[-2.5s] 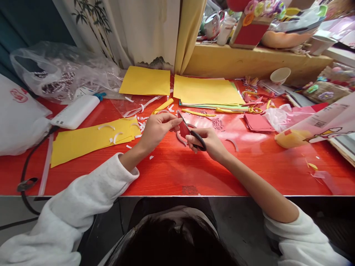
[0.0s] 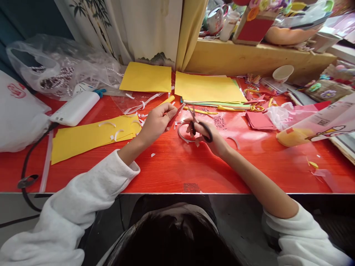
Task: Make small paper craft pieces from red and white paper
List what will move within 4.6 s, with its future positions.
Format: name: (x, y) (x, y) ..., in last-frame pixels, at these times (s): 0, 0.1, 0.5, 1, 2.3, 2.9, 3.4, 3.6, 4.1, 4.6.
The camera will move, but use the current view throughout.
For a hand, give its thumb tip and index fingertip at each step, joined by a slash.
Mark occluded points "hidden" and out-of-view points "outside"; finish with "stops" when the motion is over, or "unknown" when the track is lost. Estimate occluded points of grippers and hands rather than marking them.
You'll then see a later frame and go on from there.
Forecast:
black-handled scissors: (197, 123) (204, 116) (194, 128) stops
small folded red paper piece: (175, 116) (171, 114) (179, 117) (180, 117) (184, 122) (185, 123) (186, 123) stops
left hand: (180, 108)/(175, 117) (177, 106)/(173, 115) (181, 110)/(180, 112) (180, 110)/(180, 113) (183, 113)/(183, 119) (184, 115)/(184, 122) (185, 116)/(185, 124) (186, 117)/(185, 126) (187, 118)/(186, 126) (188, 120)/(186, 128)
right hand: (194, 123)/(186, 122) (200, 118)/(191, 118) (187, 132)/(184, 132) (187, 135)/(185, 135) (185, 136)/(194, 143) (186, 134)/(195, 144) (186, 133)/(193, 143) stops

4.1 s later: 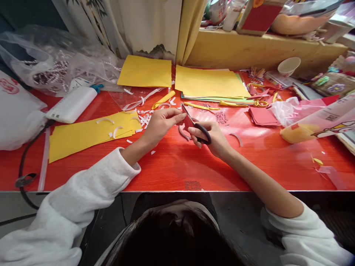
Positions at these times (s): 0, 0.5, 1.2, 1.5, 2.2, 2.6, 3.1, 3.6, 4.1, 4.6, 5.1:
black-handled scissors: (196, 126) (196, 125) (200, 122) (202, 119) (209, 115) (204, 121) (202, 122) (205, 119) (224, 108) (203, 123) (201, 124)
small folded red paper piece: (187, 120) (189, 121) (180, 122) (179, 112) (187, 114) (192, 117) (194, 118) (191, 120) (183, 113) (185, 116) (186, 119)
left hand: (188, 113)/(187, 123) (189, 116)/(187, 125) (185, 113)/(181, 121) (182, 110)/(178, 112) (189, 112)/(190, 106) (195, 118)/(192, 119) (199, 123)/(193, 125) (194, 119)/(191, 121) (184, 110)/(185, 115) (189, 111)/(185, 115) (190, 113)/(184, 119)
right hand: (187, 128)/(195, 139) (189, 127)/(195, 139) (192, 124)/(197, 132) (198, 116)/(196, 126) (198, 118)/(195, 121) (193, 125)/(194, 130) (192, 127)/(196, 134) (196, 123)/(195, 128) (218, 102)/(209, 115) (194, 127)/(192, 131) (191, 128)/(197, 138)

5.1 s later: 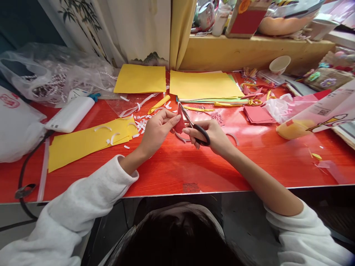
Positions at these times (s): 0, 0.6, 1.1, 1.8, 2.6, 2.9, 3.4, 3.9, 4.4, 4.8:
black-handled scissors: (194, 126) (191, 128) (193, 127) (194, 127) (205, 114) (199, 124) (196, 126) stops
small folded red paper piece: (179, 122) (180, 122) (181, 123) (182, 124) (168, 111) (168, 109) (172, 112) stops
left hand: (182, 116)/(178, 122) (182, 117)/(178, 124) (182, 117)/(179, 124) (184, 120)/(181, 125) (169, 106)/(169, 110) (168, 102)/(168, 108) (171, 105)/(171, 111) (171, 106)/(172, 113) stops
right hand: (183, 131)/(191, 141) (181, 133)/(192, 143) (182, 130)/(193, 143) (182, 129)/(195, 142) (199, 113)/(199, 124) (187, 128)/(186, 131) (186, 130)/(184, 134) (185, 132)/(188, 138) (185, 133)/(190, 139) (184, 133)/(194, 141)

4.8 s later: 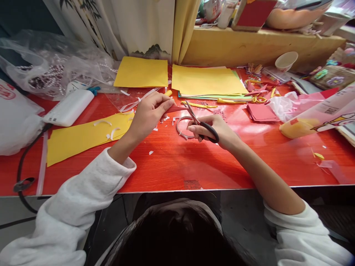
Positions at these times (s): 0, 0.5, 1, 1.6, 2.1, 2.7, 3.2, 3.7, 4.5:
black-handled scissors: (199, 123) (198, 123) (196, 128) (194, 130) (193, 130) (193, 131) (195, 127) (192, 131) (192, 131)
small folded red paper piece: (175, 109) (175, 108) (171, 110) (170, 111) (168, 110) stops
left hand: (173, 101)/(173, 109) (172, 101)/(172, 108) (170, 96)/(172, 101) (170, 98)/(172, 103) (170, 96)/(171, 101) (169, 96)/(170, 100) (168, 94)/(169, 97) (167, 94)/(168, 96) (168, 95)/(169, 100)
right hand: (187, 129)/(196, 137) (187, 128)/(198, 137) (185, 134)/(191, 140) (183, 138)/(192, 142) (181, 137)/(193, 143) (181, 137)/(193, 143) (184, 132)/(187, 138) (181, 138)/(184, 141) (180, 137)/(185, 141)

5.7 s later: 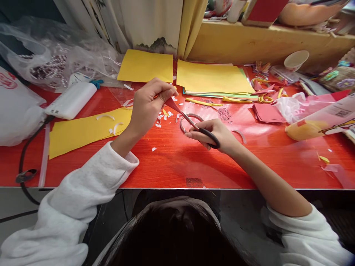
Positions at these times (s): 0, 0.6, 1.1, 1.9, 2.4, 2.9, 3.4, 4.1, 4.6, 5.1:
black-handled scissors: (198, 129) (203, 122) (213, 113) (237, 102) (233, 105) (227, 104) (224, 110) (205, 112) (200, 114) (203, 112)
small folded red paper piece: (172, 104) (164, 100) (177, 99) (195, 115) (193, 115) (193, 116) (183, 128) (173, 141) stops
left hand: (176, 91)/(178, 96) (165, 83)/(169, 85) (185, 103)/(188, 96) (195, 119)/(204, 113) (197, 122)/(201, 115) (195, 120)/(200, 116) (178, 129)/(174, 134) (189, 112)/(187, 111) (190, 113)/(187, 118) (190, 106)/(183, 117)
right hand: (185, 134)/(192, 141) (192, 122)/(203, 136) (195, 124)/(199, 113) (208, 114)/(214, 105) (207, 116)/(211, 107) (204, 119)/(207, 108) (260, 103)/(194, 117) (200, 119)/(205, 89) (202, 120)/(203, 89) unknown

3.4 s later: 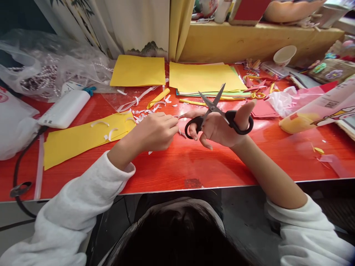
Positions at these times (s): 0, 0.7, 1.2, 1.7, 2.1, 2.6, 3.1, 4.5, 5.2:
black-handled scissors: (214, 110) (197, 113) (193, 115) (196, 113) (197, 111) (195, 113) (197, 110) (201, 107) (203, 106)
small folded red paper piece: (177, 130) (168, 144) stops
left hand: (173, 131)/(169, 136) (181, 114)/(179, 113) (182, 115)/(180, 120) (181, 108)/(176, 119) (178, 106)/(180, 119) (182, 114)/(180, 118) (155, 95)/(158, 98) (156, 97)/(158, 108) (154, 89)/(149, 111)
right hand: (246, 102)/(186, 119) (194, 119)/(196, 90) (196, 121)/(193, 90) unknown

